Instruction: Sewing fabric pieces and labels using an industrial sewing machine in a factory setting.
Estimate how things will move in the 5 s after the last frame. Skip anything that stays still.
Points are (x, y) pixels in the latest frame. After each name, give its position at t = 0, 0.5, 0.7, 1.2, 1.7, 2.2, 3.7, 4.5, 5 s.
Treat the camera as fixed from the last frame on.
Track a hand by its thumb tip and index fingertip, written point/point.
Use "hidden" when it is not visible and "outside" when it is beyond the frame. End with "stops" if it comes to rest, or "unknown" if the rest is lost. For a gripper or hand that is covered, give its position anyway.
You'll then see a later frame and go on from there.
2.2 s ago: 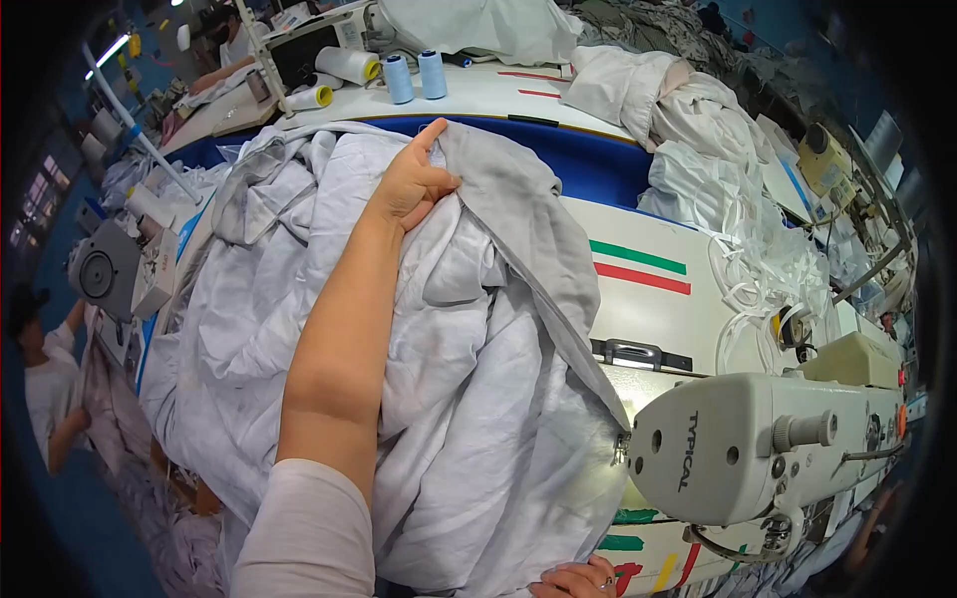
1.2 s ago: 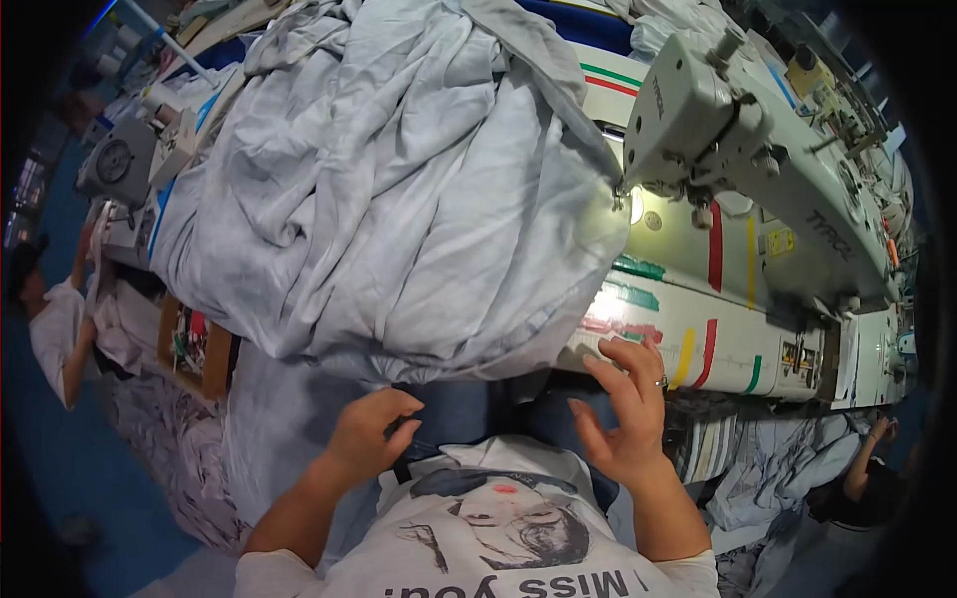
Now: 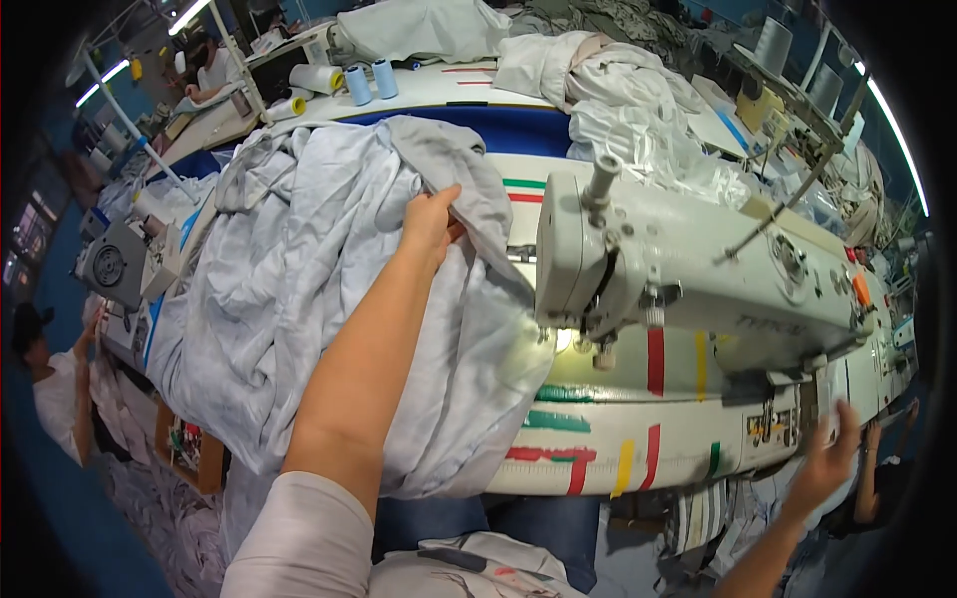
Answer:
large pale gray fabric sheet: (351, 306) (354, 299) (353, 299) (365, 315) (324, 295) (400, 313) (392, 310) (419, 350) (421, 333)
left hand: (456, 184)/(459, 184) (453, 206)/(459, 203) (449, 212)/(456, 208) (394, 221)/(405, 219) (271, 283)/(282, 267) (462, 250)/(469, 242) (559, 228)/(559, 200) (551, 364)/(552, 308) (536, 290)/(538, 246)
right hand: (828, 423)/(843, 401) (879, 324)/(873, 310) (867, 314)/(855, 310) (896, 339)/(886, 330) (795, 431)/(799, 419) (599, 509)/(605, 488) (542, 429)/(532, 418) (550, 571)/(541, 561) (538, 458)/(551, 407)

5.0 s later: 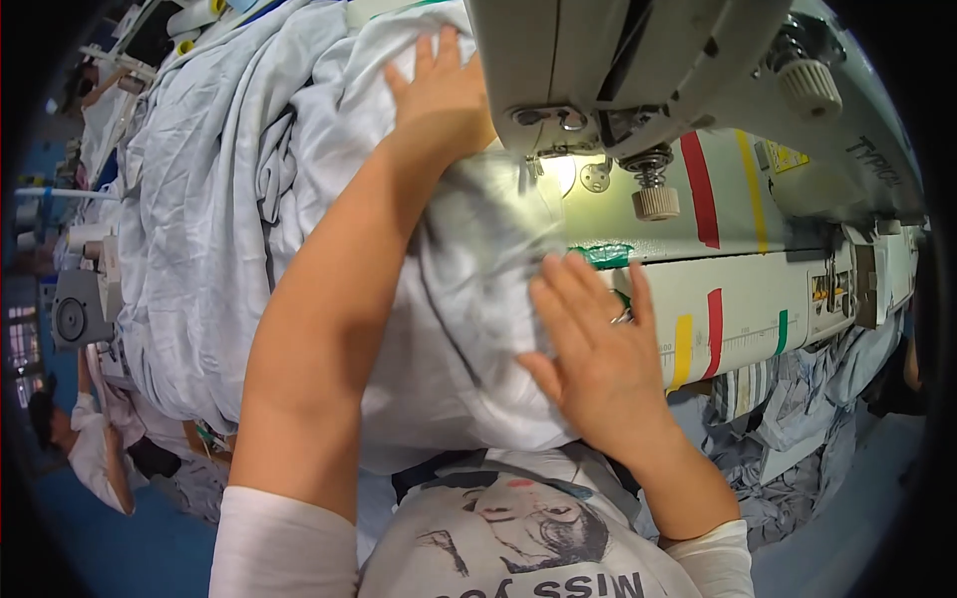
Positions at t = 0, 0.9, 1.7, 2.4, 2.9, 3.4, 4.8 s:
large pale gray fabric sheet: (344, 232) (354, 221) (343, 196) (343, 228) (319, 305) (326, 280) (342, 220)
left hand: (486, 128)/(474, 72) (519, 329)/(534, 245) (517, 311)/(535, 229) (452, 316)/(442, 226) (348, 334)/(323, 274) (500, 230)/(523, 212) (516, 318)/(533, 265)
right hand: (534, 365)/(537, 293) (566, 319)/(568, 254) (561, 305)/(565, 244) (574, 457)/(593, 424) (532, 511)/(529, 504) (506, 468)/(499, 451) (770, 315)/(784, 304)

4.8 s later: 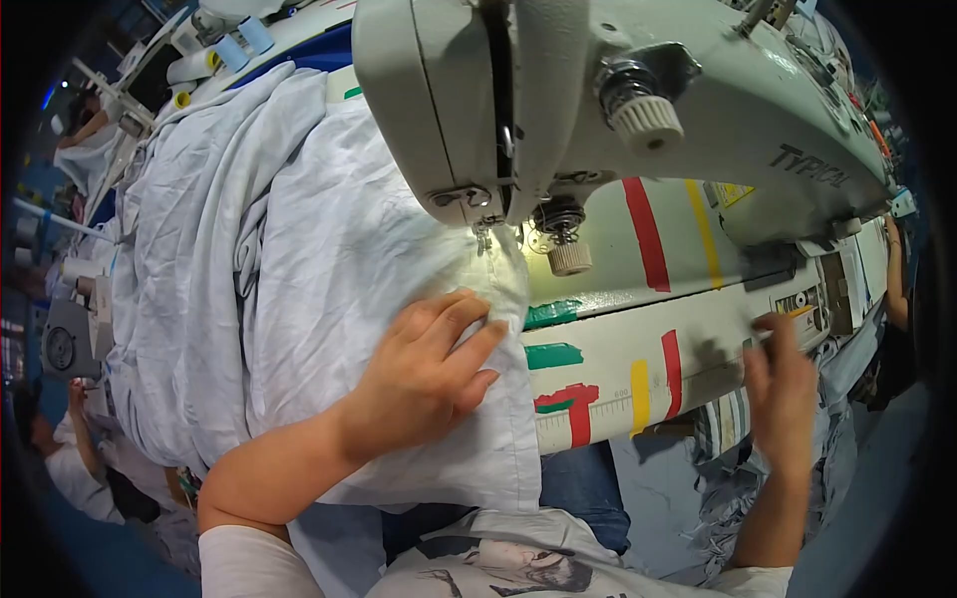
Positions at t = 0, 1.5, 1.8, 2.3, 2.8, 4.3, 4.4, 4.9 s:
large pale gray fabric sheet: (321, 284) (309, 306) (320, 334) (331, 301) (322, 298) (320, 302) (315, 299) (292, 336)
left hand: (484, 377)/(496, 326) (496, 533)/(534, 490) (493, 411)/(515, 352) (493, 437)/(516, 350) (477, 399)/(495, 317) (368, 428)/(351, 360) (330, 400)/(301, 341) (259, 347)/(247, 323)
right hand: (744, 350)/(758, 335) (518, 493)/(521, 460) (528, 557)/(521, 540) (545, 529)/(539, 531) (528, 519)/(523, 521) (479, 489)/(485, 432) (467, 505)/(460, 470) (525, 417)/(545, 398)

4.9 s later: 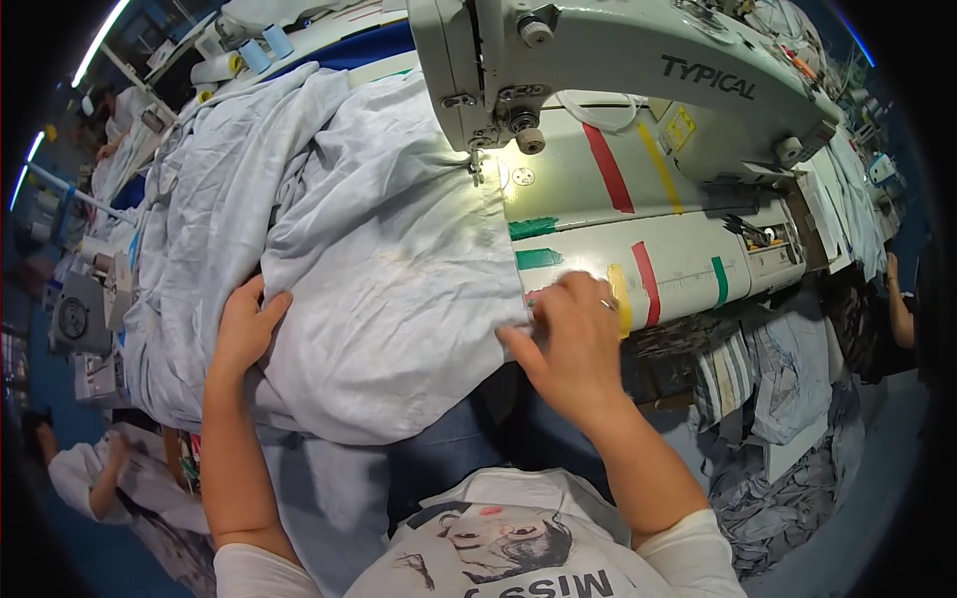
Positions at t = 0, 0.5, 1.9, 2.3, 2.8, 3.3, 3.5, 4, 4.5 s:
large pale gray fabric sheet: (321, 262) (329, 266) (334, 239) (340, 245) (342, 242) (351, 234) (350, 231) (344, 231) (320, 220)
left hand: (283, 289)/(271, 273) (225, 155)/(225, 180) (479, 312)/(489, 243) (499, 344)/(502, 258) (491, 325)/(500, 242) (489, 325)/(499, 252) (482, 299)/(494, 229) (472, 281)/(494, 219) (420, 94)/(404, 78)
right hand: (525, 322)/(540, 302) (467, 425)/(444, 369) (665, 444)/(687, 401) (506, 450)/(499, 438) (535, 465)/(535, 467) (534, 446)/(527, 444) (532, 442)/(524, 441) (528, 435)/(520, 434) (534, 448)/(525, 444)

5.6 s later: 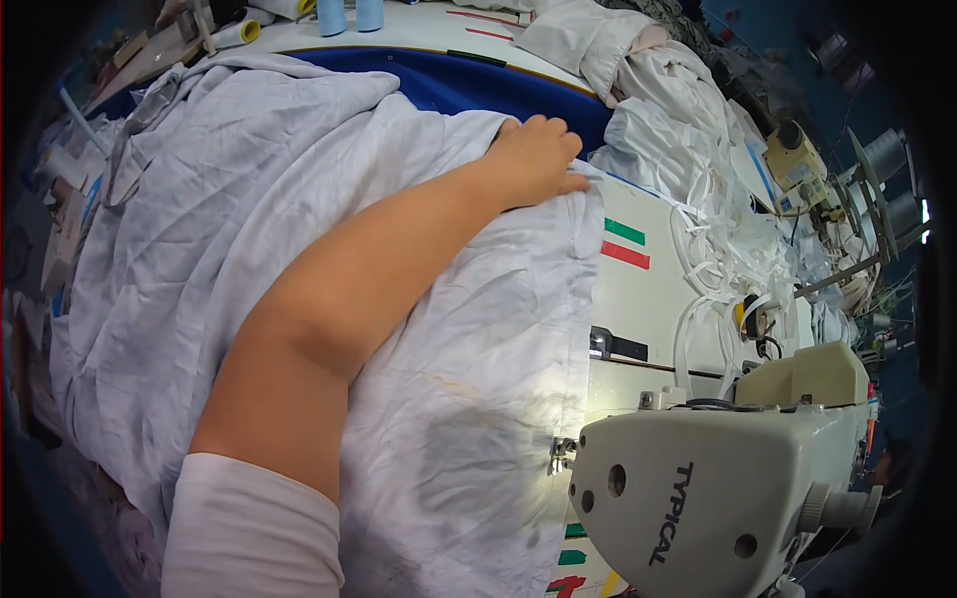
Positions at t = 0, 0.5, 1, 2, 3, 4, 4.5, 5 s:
large pale gray fabric sheet: (329, 329) (321, 331) (308, 371) (302, 500) (336, 406) (330, 491) (300, 470) outside
left hand: (585, 182)/(559, 156) (570, 159)/(553, 151) (333, 583)/(327, 582) (421, 489)/(412, 445) (486, 527)/(536, 493) outside/(378, 594) outside outside

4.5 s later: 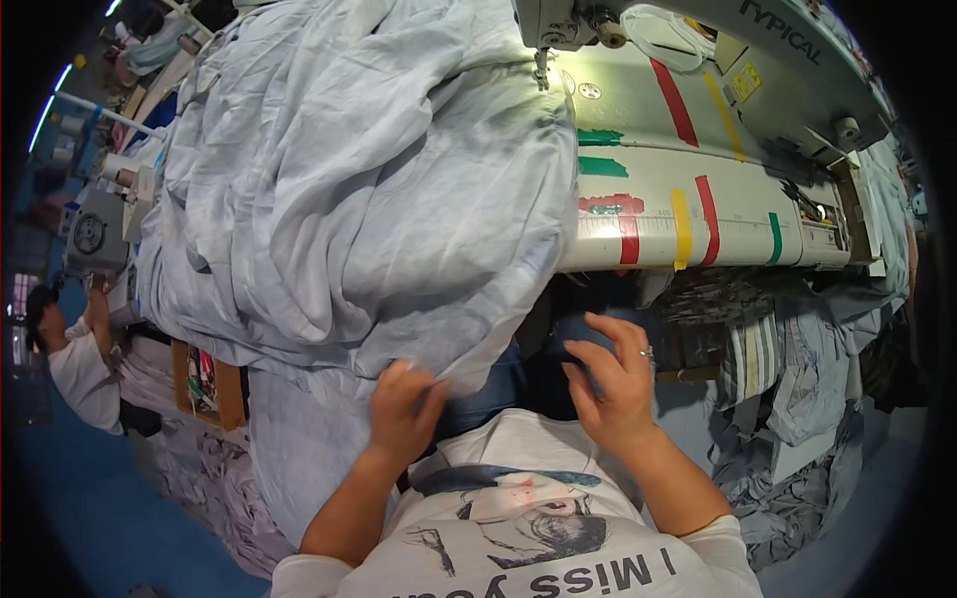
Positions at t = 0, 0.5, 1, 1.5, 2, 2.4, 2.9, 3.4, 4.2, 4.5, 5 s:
large pale gray fabric sheet: (359, 194) (295, 209) (352, 213) (370, 165) (384, 137) (390, 105) (379, 106) (356, 167) (258, 250) (159, 320) (143, 332)
left hand: (442, 390)/(430, 391) (239, 436)/(236, 447) (466, 276)/(460, 220) (509, 71)/(495, 40) (523, 60)/(536, 51) (521, 19)/(523, 17) outside (357, 173)/(331, 133) (255, 382)/(242, 363) (81, 439)/(79, 431) (130, 461)/(107, 426)
right hand: (575, 370)/(573, 349) (563, 375)/(558, 357) (570, 424)/(553, 407) (574, 406)/(555, 387) (580, 413)/(562, 391) (570, 334)/(554, 321) (536, 193)/(517, 184) (558, 248)/(529, 214) (525, 133)/(511, 130) (438, 164)/(394, 91) (440, 228)/(409, 182)

